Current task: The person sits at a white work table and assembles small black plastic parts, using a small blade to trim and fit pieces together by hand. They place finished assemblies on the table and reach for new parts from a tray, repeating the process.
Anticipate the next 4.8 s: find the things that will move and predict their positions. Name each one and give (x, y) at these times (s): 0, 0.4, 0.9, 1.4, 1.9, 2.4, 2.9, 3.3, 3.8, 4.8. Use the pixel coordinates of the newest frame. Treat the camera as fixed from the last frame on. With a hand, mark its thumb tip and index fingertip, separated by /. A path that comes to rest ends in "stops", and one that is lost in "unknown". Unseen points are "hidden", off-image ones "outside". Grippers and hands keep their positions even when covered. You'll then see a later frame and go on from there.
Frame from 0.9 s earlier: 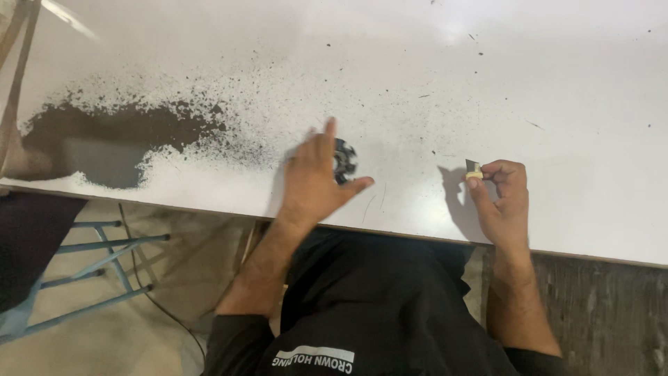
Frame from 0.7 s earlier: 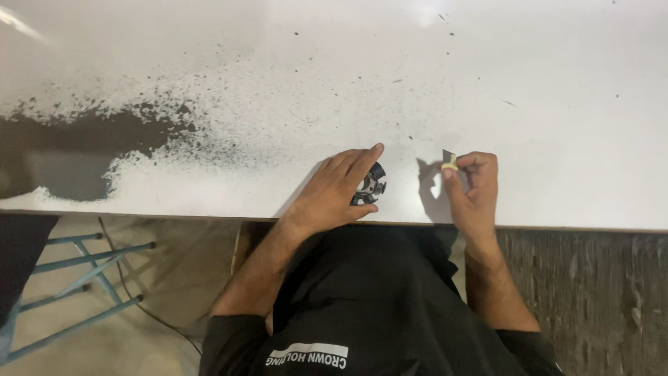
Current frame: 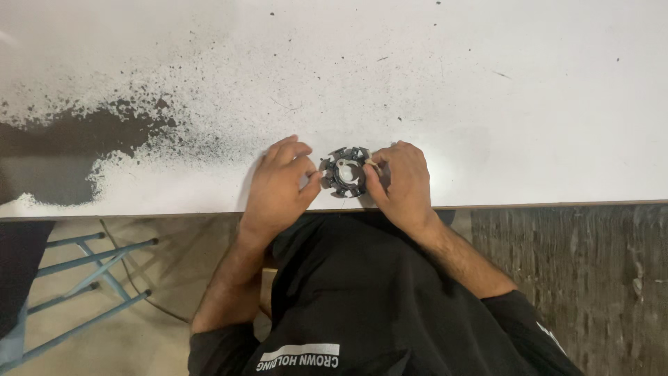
black round notched part: (345, 172) (356, 172) (356, 178) (356, 177) (356, 177) (356, 176) (357, 174) (357, 175) (355, 176) (356, 183)
small blade with taped handle: (373, 165) (386, 175) (381, 187) (380, 188) (380, 186) (378, 185) (380, 186) (379, 185) (385, 178) (381, 176)
left hand: (317, 178)/(309, 175) (355, 178)/(354, 162) (356, 178)/(353, 169) (356, 179)/(353, 170) (354, 179)/(352, 171) (358, 174)/(352, 172) (354, 173)/(351, 169) (353, 172)/(349, 167) (352, 173)/(346, 162) (349, 177)/(351, 167)
right hand: (368, 167)/(376, 159) (378, 175)/(387, 162) (375, 185)/(380, 176) (372, 188)/(376, 178) (373, 184)/(377, 176) (371, 184)/(374, 176) (371, 185)/(374, 176) (372, 184)/(373, 175) (375, 176)/(382, 168) (376, 178)/(380, 168)

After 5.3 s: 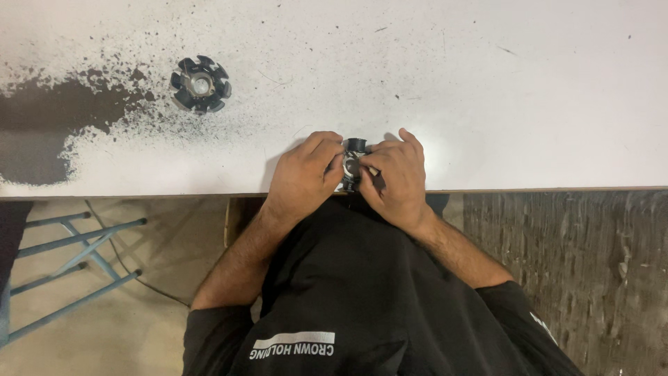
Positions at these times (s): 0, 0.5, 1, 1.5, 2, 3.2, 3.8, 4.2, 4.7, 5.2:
black round notched part: (352, 165) (352, 166) (353, 164) (657, 77) hidden hidden hidden hidden hidden hidden
small blade with taped handle: hidden hidden hidden (640, 120) (569, 110) (562, 110) (556, 108) (559, 109) (550, 111) (374, 90)
black round notched part: (200, 85) (200, 85) (200, 85) (200, 85) (200, 85) (303, 128) (308, 141) (308, 141) (317, 136) (338, 138)
left hand: (338, 158)/(337, 148) (336, 159)/(336, 155) (335, 159)/(334, 155) (156, 117)/(140, 112) (197, 106)/(158, 84) (326, 155)/(286, 96) (364, 340)/(408, 306) outside (335, 166)/(315, 113) (341, 169)/(319, 135)
right hand: (363, 170)/(365, 160) (361, 170)/(362, 160) (362, 166)/(361, 158) (618, 126)/(627, 121) (567, 119)/(577, 111) (561, 120)/(578, 110) (555, 117)/(572, 108) (559, 123)/(576, 113) (550, 122)/(555, 113) (391, 112)/(380, 107)

